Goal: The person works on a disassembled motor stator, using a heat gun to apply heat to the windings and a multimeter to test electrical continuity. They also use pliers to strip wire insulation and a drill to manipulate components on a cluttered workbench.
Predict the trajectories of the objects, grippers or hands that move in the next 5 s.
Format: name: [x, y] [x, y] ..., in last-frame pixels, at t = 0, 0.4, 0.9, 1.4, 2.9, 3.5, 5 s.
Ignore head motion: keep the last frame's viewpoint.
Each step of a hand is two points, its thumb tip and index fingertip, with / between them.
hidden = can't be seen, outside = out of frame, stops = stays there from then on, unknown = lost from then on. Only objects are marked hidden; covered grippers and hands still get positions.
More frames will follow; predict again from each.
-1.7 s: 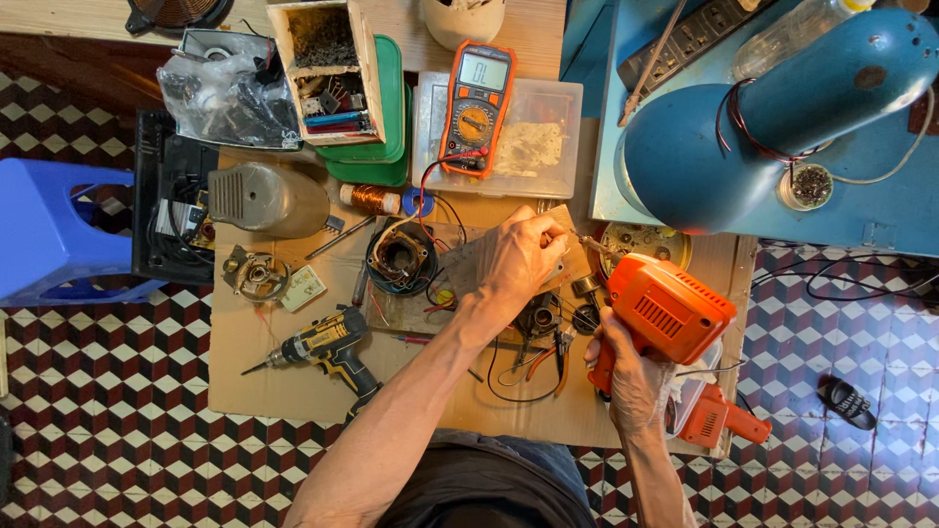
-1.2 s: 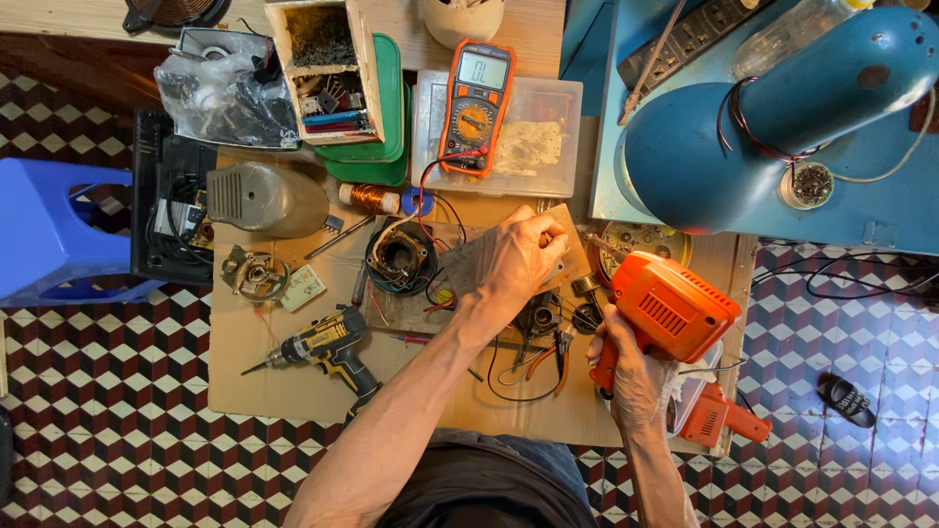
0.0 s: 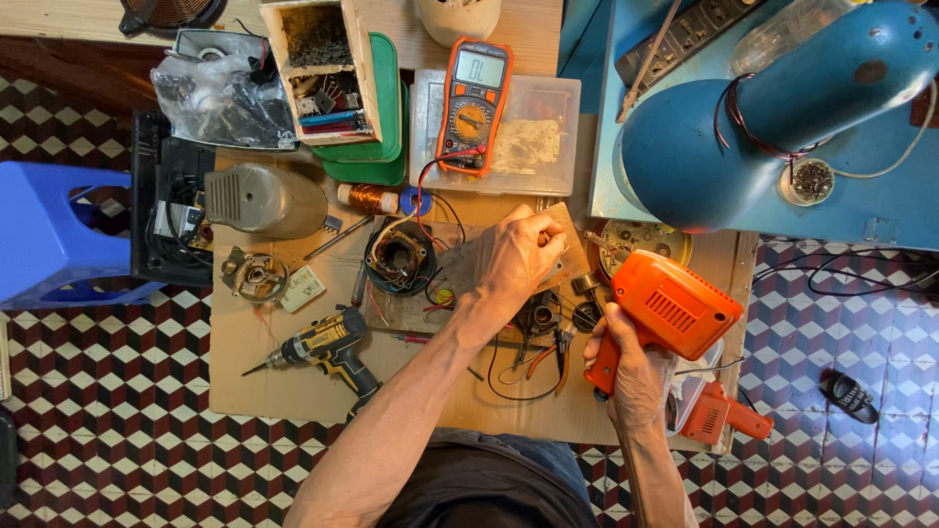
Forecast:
orange soldering gun: [671, 308] [673, 308] [700, 339] [853, 317] [911, 238] stops
left hand: [562, 239]/[556, 237] [562, 240]/[555, 238] [563, 237]/[556, 235] [564, 249]/[556, 245] [413, 310]/[412, 336] [436, 378]/[437, 373] [414, 346]/[417, 356]
right hand: [610, 311]/[610, 314] [614, 309]/[613, 314] [638, 338]/[653, 320] [851, 338]/[886, 335] [617, 429]/[613, 441] [563, 443]/[569, 415] [545, 496]/[553, 464]

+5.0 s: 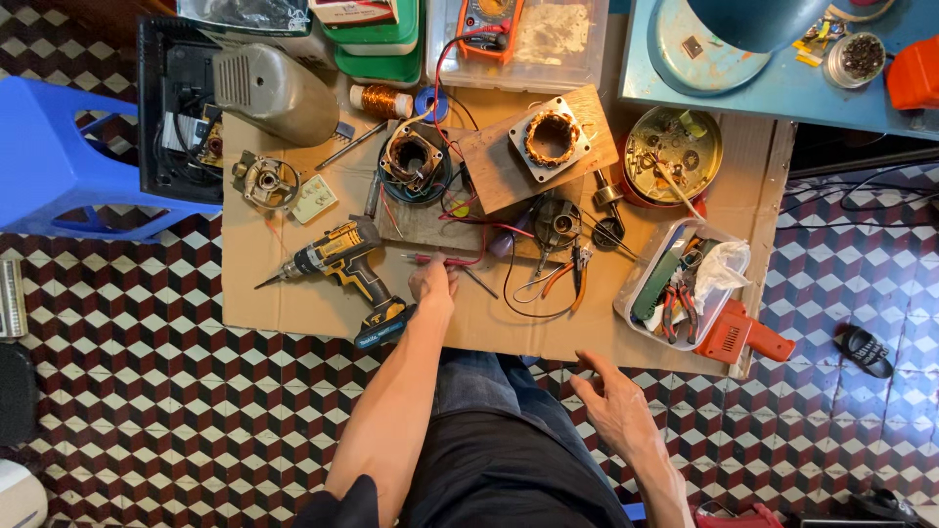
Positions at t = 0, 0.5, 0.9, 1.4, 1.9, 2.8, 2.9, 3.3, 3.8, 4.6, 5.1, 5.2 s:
red multimeter probe: [445, 261] [395, 263] [476, 209] [529, 213] [505, 224] [483, 164] [526, 180] [563, 195] [569, 198] [522, 216] [546, 184] [553, 165]
black multimeter probe: [578, 268] [599, 269] [603, 272] [665, 340] [617, 292] [668, 252] [660, 234] [620, 219] [607, 220] [569, 237] [629, 221] [668, 221]
left hand: [441, 250]/[443, 262] [415, 271]/[413, 250] [485, 223]/[490, 213] [552, 196]/[552, 185] [516, 212]/[523, 200] [513, 124]/[520, 108] [546, 155]/[556, 137] [596, 173]/[600, 174] [588, 172]/[593, 180] [547, 192]/[552, 206] [578, 167]/[584, 165] [587, 148]/[594, 142]
right hand: [575, 379]/[584, 353] [601, 287]/[610, 282] [600, 263]/[609, 261] [673, 319]/[678, 296] [617, 282]/[622, 249] [665, 227]/[665, 198] [655, 218]/[648, 190] [620, 206]/[608, 177] [611, 212]/[593, 189] [573, 224]/[556, 210] [631, 201]/[614, 181] [668, 192]/[657, 171]

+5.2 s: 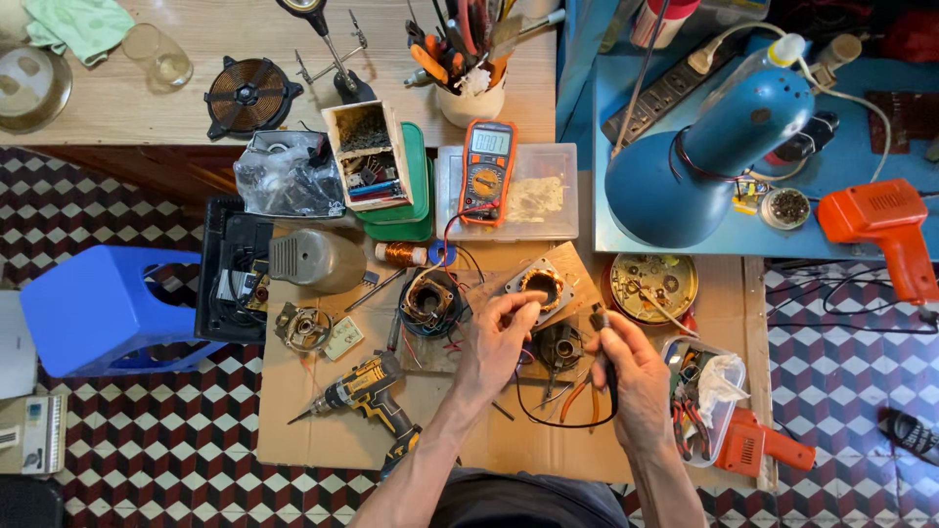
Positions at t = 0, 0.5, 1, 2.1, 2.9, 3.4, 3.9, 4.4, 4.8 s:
red multimeter probe: [512, 318] [544, 268] [549, 244] [527, 232] stops
black multimeter probe: [607, 359] [630, 314] [626, 325] [628, 334] [622, 330] [609, 324] [584, 337] stops
left hand: [533, 309]/[540, 300] [572, 257]/[566, 250] [573, 245]/[571, 239] [556, 242]/[558, 244] [548, 237]/[553, 239] [543, 245]/[548, 243] stops
right hand: [605, 335]/[598, 315] [640, 286]/[615, 282] [635, 313]/[615, 302] [634, 316]/[618, 303] [631, 315]/[615, 302] [610, 315]/[598, 307] [584, 317]/[574, 314] stops

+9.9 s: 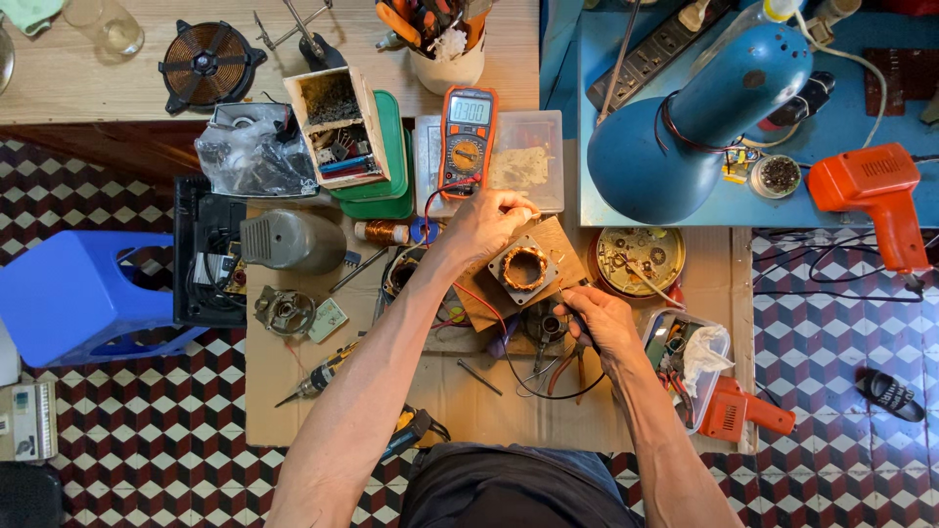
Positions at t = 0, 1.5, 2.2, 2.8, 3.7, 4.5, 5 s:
red multimeter probe: [505, 208] [533, 224] [536, 222] [535, 224] [526, 229] stops
left hand: [525, 213]/[532, 214] [551, 228]/[555, 229] [551, 229]/[557, 232] [554, 230]/[558, 232] [551, 235]/[554, 236] [547, 228]/[549, 227] [541, 229]/[544, 227]

